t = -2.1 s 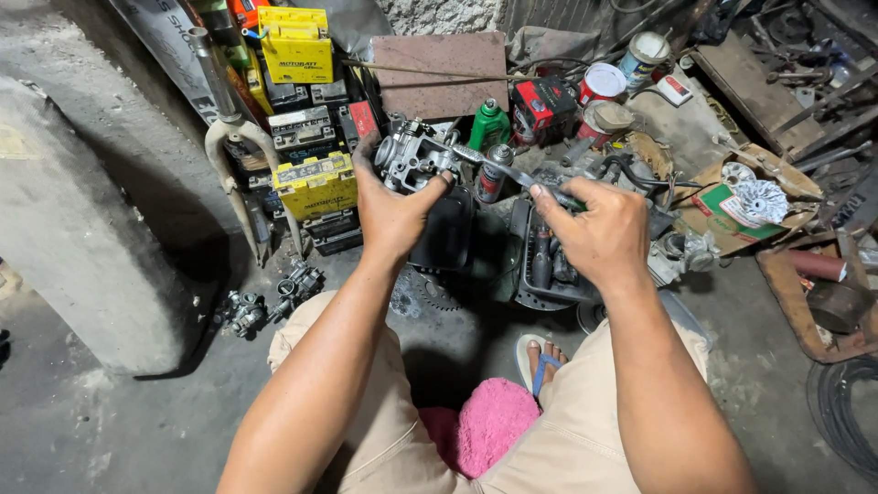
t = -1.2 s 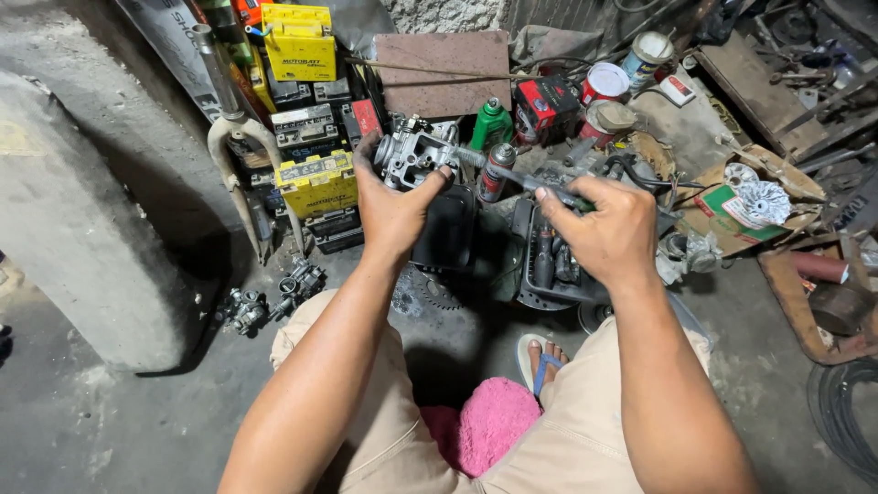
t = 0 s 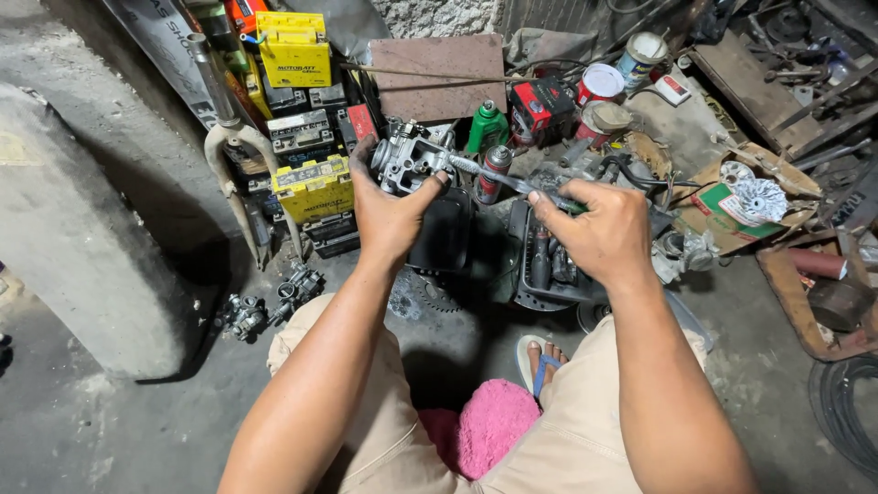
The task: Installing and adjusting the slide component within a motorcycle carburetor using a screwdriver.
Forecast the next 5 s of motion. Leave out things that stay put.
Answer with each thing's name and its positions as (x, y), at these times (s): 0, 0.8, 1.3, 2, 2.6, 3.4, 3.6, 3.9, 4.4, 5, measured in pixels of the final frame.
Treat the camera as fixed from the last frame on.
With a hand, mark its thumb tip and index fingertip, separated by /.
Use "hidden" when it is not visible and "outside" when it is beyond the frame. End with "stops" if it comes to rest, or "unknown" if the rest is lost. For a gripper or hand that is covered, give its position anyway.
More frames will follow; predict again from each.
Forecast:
silver metal carburetor body: (410, 158) (410, 158) (411, 157) (410, 158) (419, 157) (414, 157) (413, 156) (433, 163) stops
left hand: (443, 174)/(368, 136) (443, 174)/(365, 134) (446, 173)/(367, 132) (444, 172)/(365, 132) (449, 177)/(374, 132) (438, 170)/(370, 140) (440, 172)/(369, 140) (464, 188)/(385, 134) (452, 182)/(376, 136) (455, 184)/(379, 139)
right hand: (536, 195)/(560, 208) (537, 185)/(554, 212) (539, 191)/(553, 215) (540, 186)/(551, 213) (546, 181)/(551, 203) (532, 185)/(546, 200) (541, 181)/(550, 202) (524, 178)/(534, 203) (530, 190)/(545, 202) (532, 186)/(543, 208)

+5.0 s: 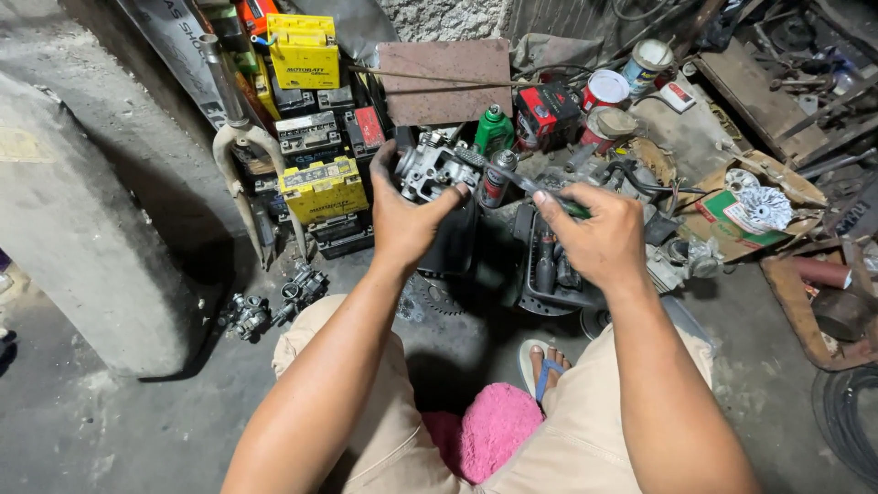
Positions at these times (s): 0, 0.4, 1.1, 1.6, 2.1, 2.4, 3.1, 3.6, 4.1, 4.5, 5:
silver metal carburetor body: (436, 166) (436, 165) (453, 171) (452, 172) (454, 175) (449, 173) (442, 168) (445, 165) (447, 165) (435, 159) (457, 169)
green-handled cleaning toothbrush: (523, 181) (543, 177) (539, 176) (540, 176) (541, 179) (533, 182) (526, 187) (525, 186) (524, 188) (525, 188) (531, 181)
left hand: (464, 188)/(389, 142) (463, 190)/(381, 133) (483, 215)/(404, 116) (481, 215)/(402, 119) (479, 221)/(400, 127) (471, 217)/(400, 126) (464, 214)/(404, 123) (464, 212)/(410, 122) (470, 211)/(409, 121) (462, 205)/(379, 113) (473, 226)/(442, 130)
right hand: (541, 191)/(551, 213) (559, 188)/(575, 202) (555, 189)/(571, 202) (556, 184)/(563, 212) (564, 193)/(566, 215) (548, 200)/(560, 210) (545, 200)/(558, 210) (539, 201)/(552, 209) (541, 205)/(553, 214) (547, 203)/(556, 215) (548, 203)/(562, 212)

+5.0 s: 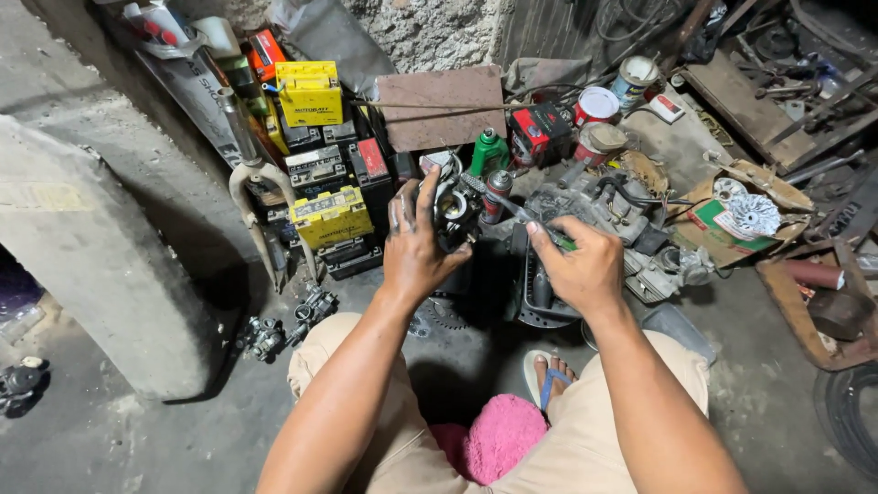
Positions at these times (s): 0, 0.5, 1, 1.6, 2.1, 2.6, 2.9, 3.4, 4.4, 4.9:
silver metal carburetor body: (450, 202) (427, 199) (435, 201) (438, 205) (434, 208) (440, 204) stops
green-handled cleaning toothbrush: (517, 210) (517, 215) (508, 216) (495, 230) (496, 228) (503, 220) (507, 222) (523, 210) (526, 215) (528, 218)
left hand: (468, 250)/(434, 170) (448, 220)/(360, 157) (455, 224)/(378, 167) (464, 236)/(388, 163) (460, 237)/(389, 162) (469, 236)/(400, 158) (468, 239)/(404, 160) (472, 245)/(415, 162) (469, 241)/(408, 159) (468, 245)/(408, 161)
right hand: (534, 229)/(547, 237) (533, 232)/(545, 237) (532, 226)/(531, 237) (514, 241)/(524, 242) (513, 243)/(525, 244) (520, 235)/(522, 242) (524, 236)/(531, 240) (539, 229)/(549, 233) (543, 229)/(557, 232) (548, 233)/(558, 237)

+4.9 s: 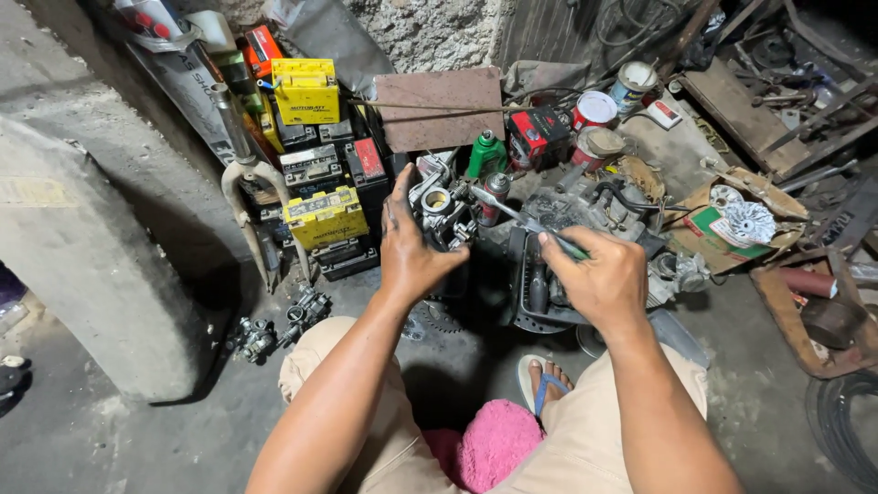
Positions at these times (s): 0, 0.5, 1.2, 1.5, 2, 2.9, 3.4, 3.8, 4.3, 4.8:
silver metal carburetor body: (443, 206) (443, 207) (439, 198) (450, 198) (436, 202) (444, 198) (477, 188) (470, 198) (449, 200) (431, 194)
green-handled cleaning toothbrush: (528, 222) (530, 220) (519, 219) (524, 217) (519, 229) (491, 201) (560, 150) (551, 160) (504, 194) (479, 268)
left hand: (466, 248)/(406, 161) (465, 238)/(392, 165) (423, 193)/(424, 193) (414, 196)/(441, 195) (393, 196)/(430, 194) (405, 193)/(451, 219) (449, 205)/(469, 227) (452, 208)/(454, 202) (448, 212)/(437, 214) (435, 199)/(429, 213)
right hand: (548, 238)/(558, 242) (549, 240)/(557, 243) (544, 234)/(541, 244) (543, 231)/(543, 244) (539, 242)/(539, 255) (460, 229)/(483, 185) (519, 179)/(511, 186) (508, 174)/(501, 194) (509, 208)/(511, 218) (482, 277)/(493, 273)

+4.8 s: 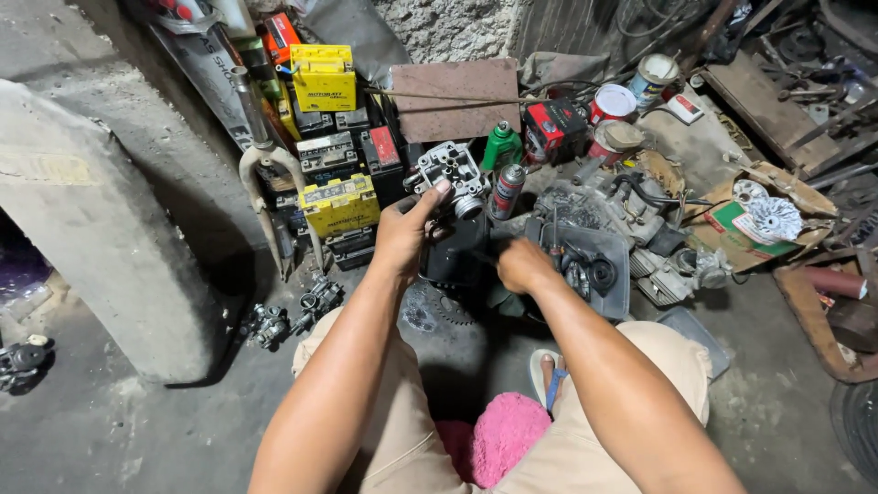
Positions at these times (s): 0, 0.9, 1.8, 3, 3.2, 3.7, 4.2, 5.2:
silver metal carburetor body: (450, 178) (444, 179) (437, 180) (454, 182) (458, 189) (454, 201) stops
green-handled cleaning toothbrush: (494, 261) (522, 194) (512, 211) (531, 193) (529, 188) (525, 200) (515, 206) (507, 215)
left hand: (454, 183)/(447, 198) (442, 185)/(422, 197) (456, 198)/(401, 182) (445, 181)/(437, 200) (453, 185)/(440, 201) (464, 203)/(426, 200) (466, 204)/(428, 202) (466, 211)/(425, 200)
right hand: (497, 269)/(508, 266) (539, 213)/(534, 211) (531, 223)/(534, 223) (548, 205)/(549, 211) (549, 203)/(550, 209) (541, 208)/(547, 214) (532, 216)/(544, 219) (525, 222)/(543, 225)

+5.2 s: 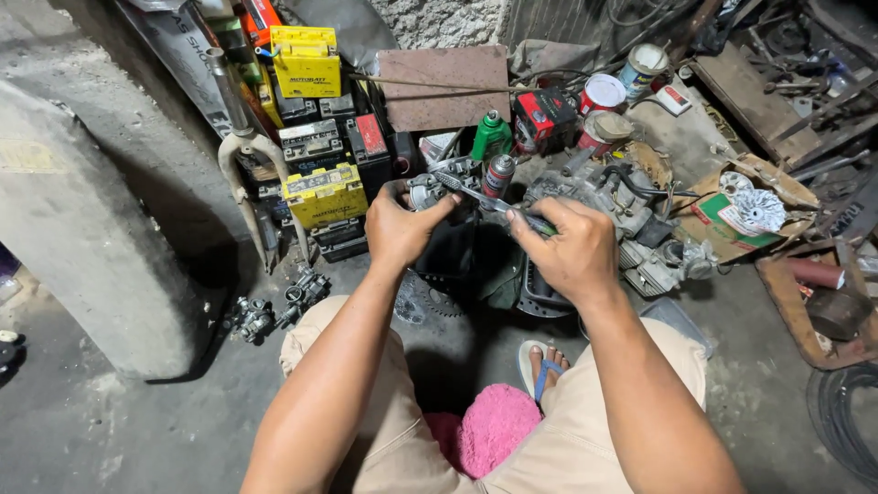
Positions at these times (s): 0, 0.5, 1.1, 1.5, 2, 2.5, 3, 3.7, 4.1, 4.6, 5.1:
green-handled cleaning toothbrush: (495, 204) (518, 194) (510, 200) (507, 206) (503, 206) (513, 203) (519, 199) (515, 205) stops
right hand: (513, 212)/(531, 216) (539, 202)/(551, 215) (527, 208)/(541, 217) (526, 215)/(537, 225) (524, 215)/(535, 225) (535, 215)/(545, 225) (541, 212)/(550, 222) (537, 214)/(547, 225) stops

